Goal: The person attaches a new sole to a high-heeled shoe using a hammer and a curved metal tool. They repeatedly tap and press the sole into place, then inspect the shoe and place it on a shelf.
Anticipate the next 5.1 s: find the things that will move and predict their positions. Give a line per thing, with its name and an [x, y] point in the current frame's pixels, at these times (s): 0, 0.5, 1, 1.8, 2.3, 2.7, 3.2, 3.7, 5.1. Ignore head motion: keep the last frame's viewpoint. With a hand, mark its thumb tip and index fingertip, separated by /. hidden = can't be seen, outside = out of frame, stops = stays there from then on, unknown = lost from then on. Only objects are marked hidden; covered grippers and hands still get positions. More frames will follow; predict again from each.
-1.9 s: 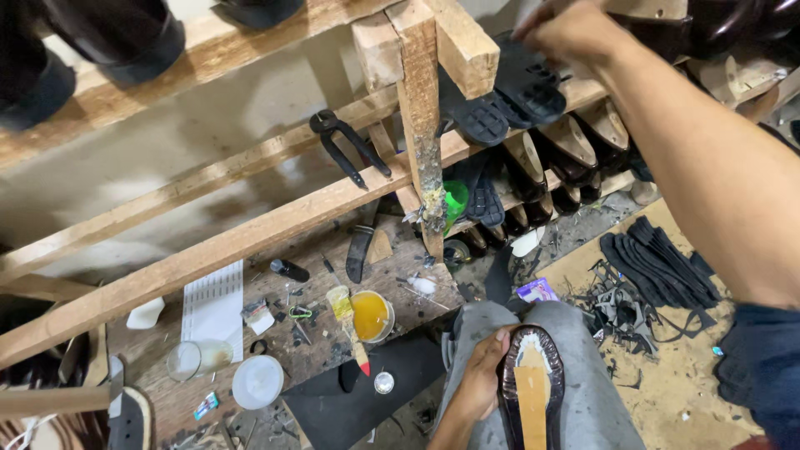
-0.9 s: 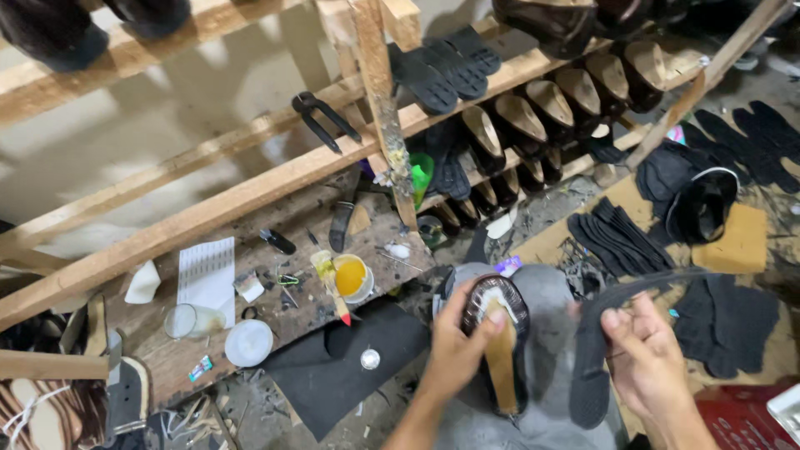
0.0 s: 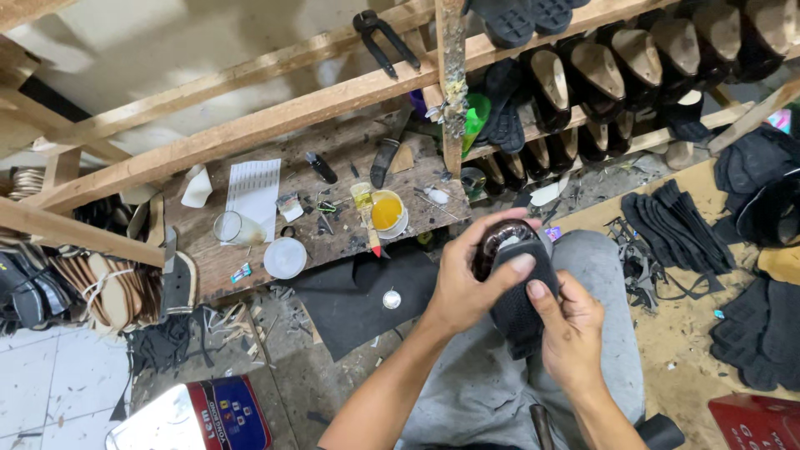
glossy dark brown shoe on a last: [506, 275] [512, 280] [513, 281] [508, 296] [497, 298] [470, 280] [473, 266] [473, 253] [536, 273]
black rubber sole: [521, 297] [527, 301] [527, 299] [512, 312] [505, 309] [464, 289] [465, 269] [469, 255] [534, 296]
left hand: [520, 256]/[523, 214] [534, 261]/[532, 226] [532, 257]/[534, 229] [523, 280]/[525, 249] [506, 264]/[510, 244] [443, 221]/[454, 211] [430, 198]/[440, 190] [433, 185]/[440, 179] [499, 288]/[458, 261]
right hand: [535, 286]/[528, 289] [539, 293]/[536, 298] [539, 294]/[537, 297] [519, 309]/[521, 319] [507, 304]/[511, 315] [477, 307]/[488, 326] [479, 277]/[477, 296] [481, 256]/[484, 278] [588, 341]/[597, 313]

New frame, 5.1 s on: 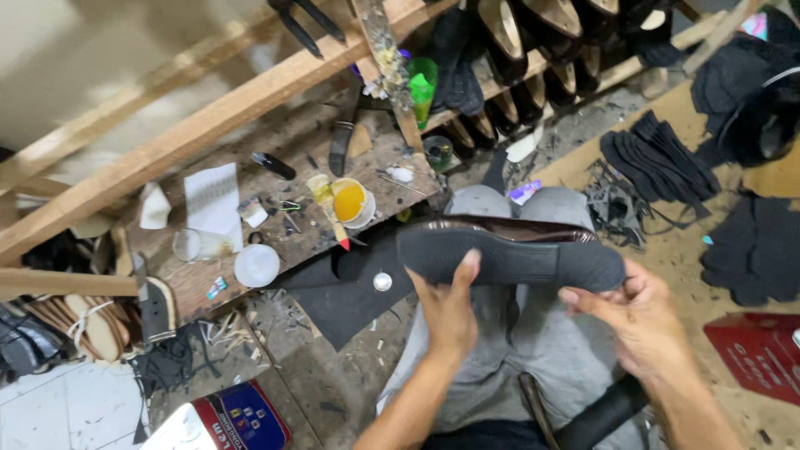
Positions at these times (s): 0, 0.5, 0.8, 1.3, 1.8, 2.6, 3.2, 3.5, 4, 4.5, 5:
glossy dark brown shoe on a last: [506, 238] [525, 332] [525, 337] [526, 338] [522, 339] [541, 253] [502, 251] [509, 253] [513, 253] [511, 265] [519, 270]
black rubber sole: [510, 260] [528, 367] [525, 363] [526, 354] [523, 353] [550, 282] [502, 270] [509, 273] [513, 271] [513, 285] [520, 289]
left hand: [471, 261]/[427, 238] [512, 362]/[497, 331] [519, 337]/[507, 312] [519, 331]/[504, 309] [522, 317]/[499, 267] [552, 286]/[528, 220] [490, 273]/[479, 243] [489, 279]/[473, 245] [497, 272]/[474, 250] [544, 286]/[540, 250] [541, 292]/[538, 257]
right hand: [567, 298]/[574, 268] [545, 351]/[570, 313] [542, 350]/[559, 311] [538, 343]/[555, 307] [541, 339]/[562, 239] [551, 294]/[591, 245] [514, 280]/[531, 255] [526, 278]/[534, 258] [526, 273]/[556, 238] [560, 285]/[567, 270] [564, 295]/[573, 260]

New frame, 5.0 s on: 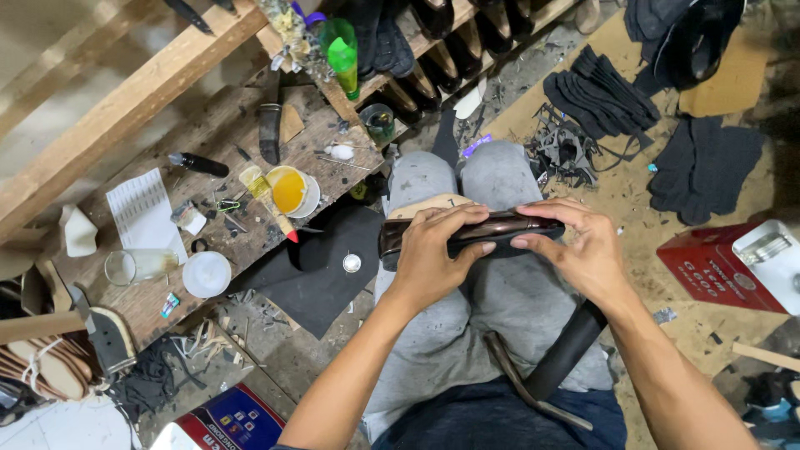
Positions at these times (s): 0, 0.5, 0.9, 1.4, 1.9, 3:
glossy dark brown shoe on a last: [469, 230] [471, 233] [495, 180] [470, 204] [467, 210] [443, 216]
black rubber sole: [472, 249] [474, 252] [494, 197] [474, 229] [474, 231] [444, 238]
left hand: [492, 248]/[484, 214] [512, 248]/[505, 215] [482, 213]/[465, 165] [454, 252]/[443, 218] [469, 237]/[459, 231] [417, 243]/[402, 220]
right hand: [516, 246]/[519, 211] [538, 243]/[529, 218] [574, 219]/[584, 119] [512, 245]/[513, 204] [509, 246]/[513, 195] [462, 236]/[458, 185]

